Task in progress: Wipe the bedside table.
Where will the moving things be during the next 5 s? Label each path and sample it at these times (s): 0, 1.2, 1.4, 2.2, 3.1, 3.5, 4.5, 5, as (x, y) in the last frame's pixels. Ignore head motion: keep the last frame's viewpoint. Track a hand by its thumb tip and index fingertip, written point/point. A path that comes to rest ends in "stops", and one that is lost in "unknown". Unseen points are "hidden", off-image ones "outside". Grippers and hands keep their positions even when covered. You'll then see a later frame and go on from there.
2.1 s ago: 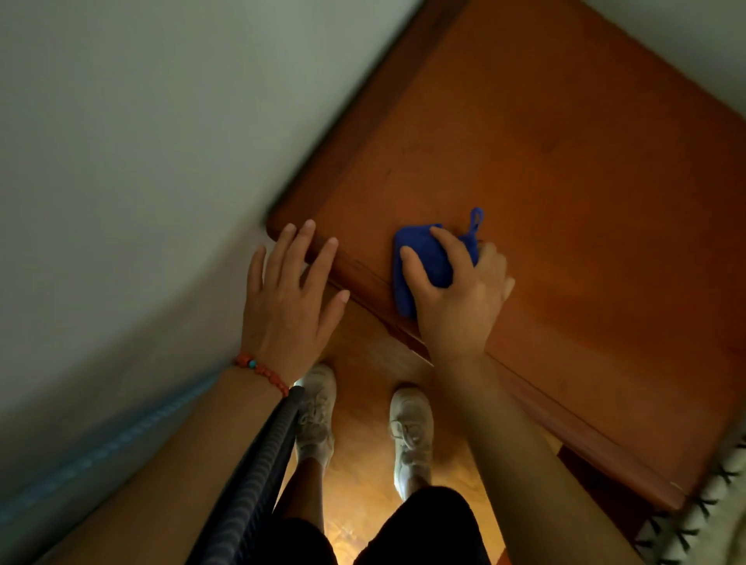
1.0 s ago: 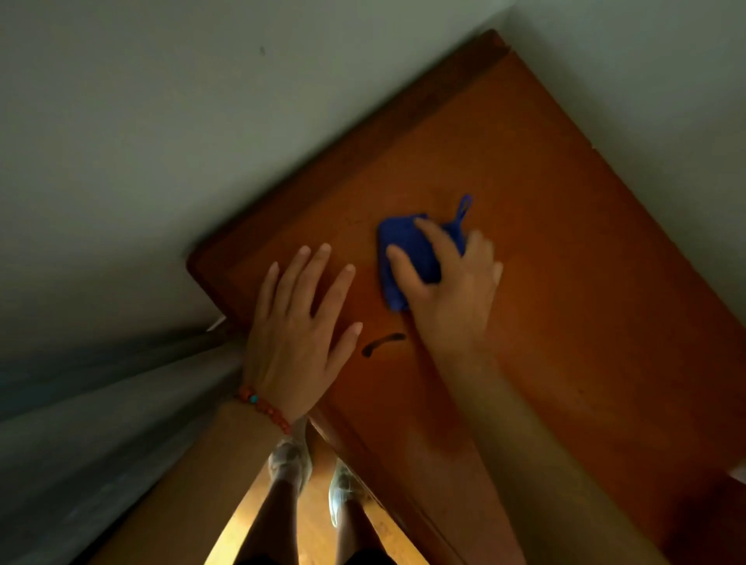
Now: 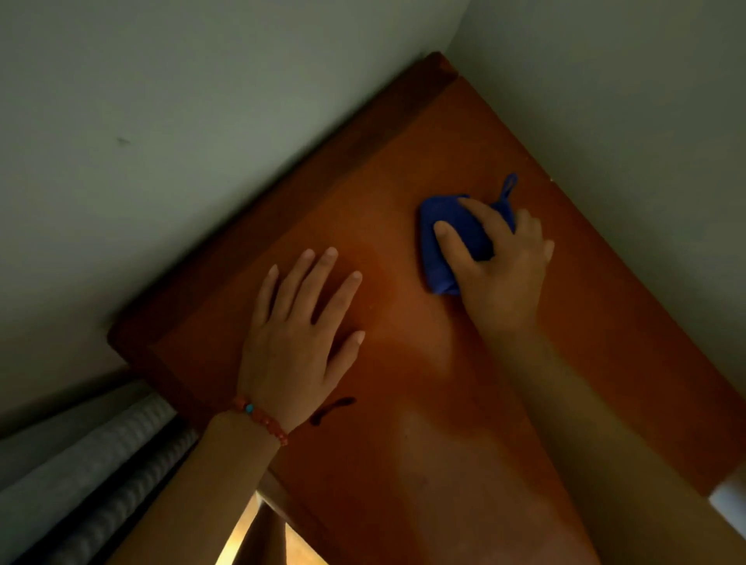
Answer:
blue cleaning cloth: (462, 237) (373, 189) (402, 140) (339, 193) (259, 326) (217, 324) (301, 451) outside
left hand: (358, 322)/(351, 267) (339, 356)/(315, 305) (335, 355)/(312, 304) (316, 394)/(292, 342) (259, 439)/(224, 388) (178, 443)/(137, 400) (187, 539)/(160, 476) outside
right hand: (439, 225)/(459, 202) (344, 179)/(365, 147) (370, 121)/(395, 95) (299, 188)/(326, 155) (221, 335)/(249, 288) (170, 335)/(205, 290) (265, 468)/(298, 410) outside

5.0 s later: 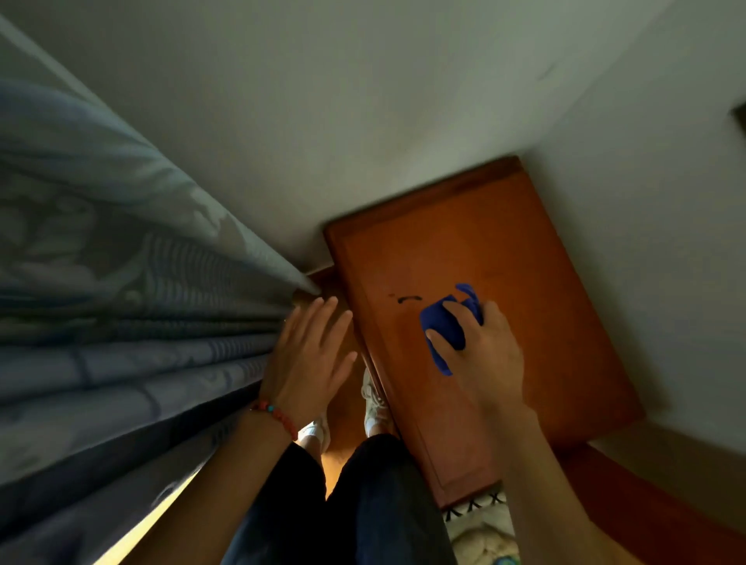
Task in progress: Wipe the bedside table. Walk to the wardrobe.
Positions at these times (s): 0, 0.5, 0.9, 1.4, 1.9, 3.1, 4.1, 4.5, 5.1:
blue cleaning cloth: (448, 327) (454, 353) (429, 423) (206, 508) outside outside hidden hidden hidden
left hand: (352, 349)/(339, 321) (339, 401)/(320, 360) (303, 501)/(291, 444) outside outside outside unknown
right hand: (432, 330)/(447, 302) (437, 366)/(449, 321) (406, 441)/(424, 389) (208, 555)/(190, 497) outside outside unknown

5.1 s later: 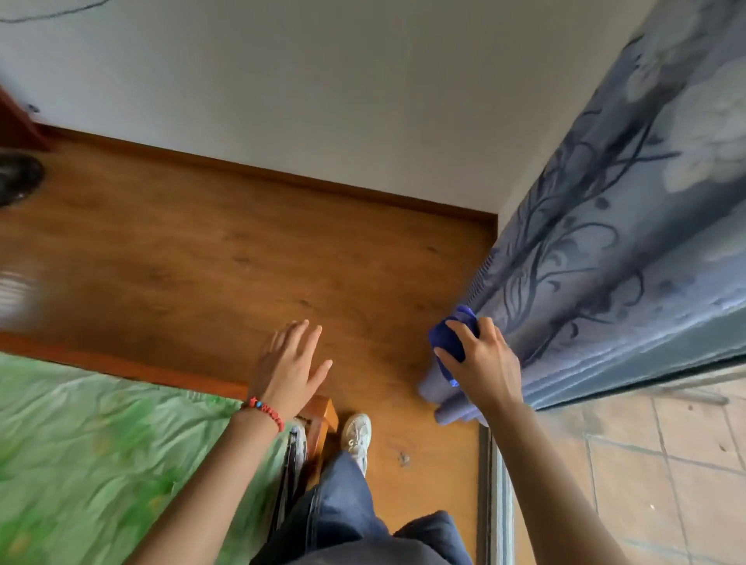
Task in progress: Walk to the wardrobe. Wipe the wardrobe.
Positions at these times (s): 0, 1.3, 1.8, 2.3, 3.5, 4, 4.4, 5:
blue cleaning cloth: (452, 340) (282, 126) (154, 110) (34, 69) outside outside outside outside
left hand: (326, 359)/(312, 342) (225, 212)/(196, 207) (106, 188)/(78, 192) outside outside outside outside outside
right hand: (439, 356)/(452, 328) (280, 134)/(273, 120) (159, 121)/(150, 108) (32, 75)/(24, 65) outside outside outside outside

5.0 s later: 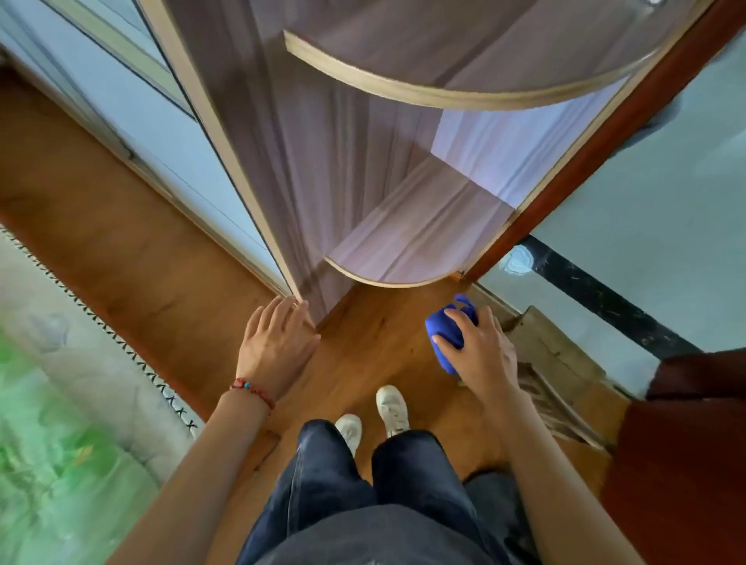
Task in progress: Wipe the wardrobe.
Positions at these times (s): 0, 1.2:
blue cleaning cloth: (450, 330) (383, 257)
left hand: (317, 336)/(300, 311) (303, 326)/(283, 322)
right hand: (438, 333)/(450, 309) (377, 253)/(383, 244)

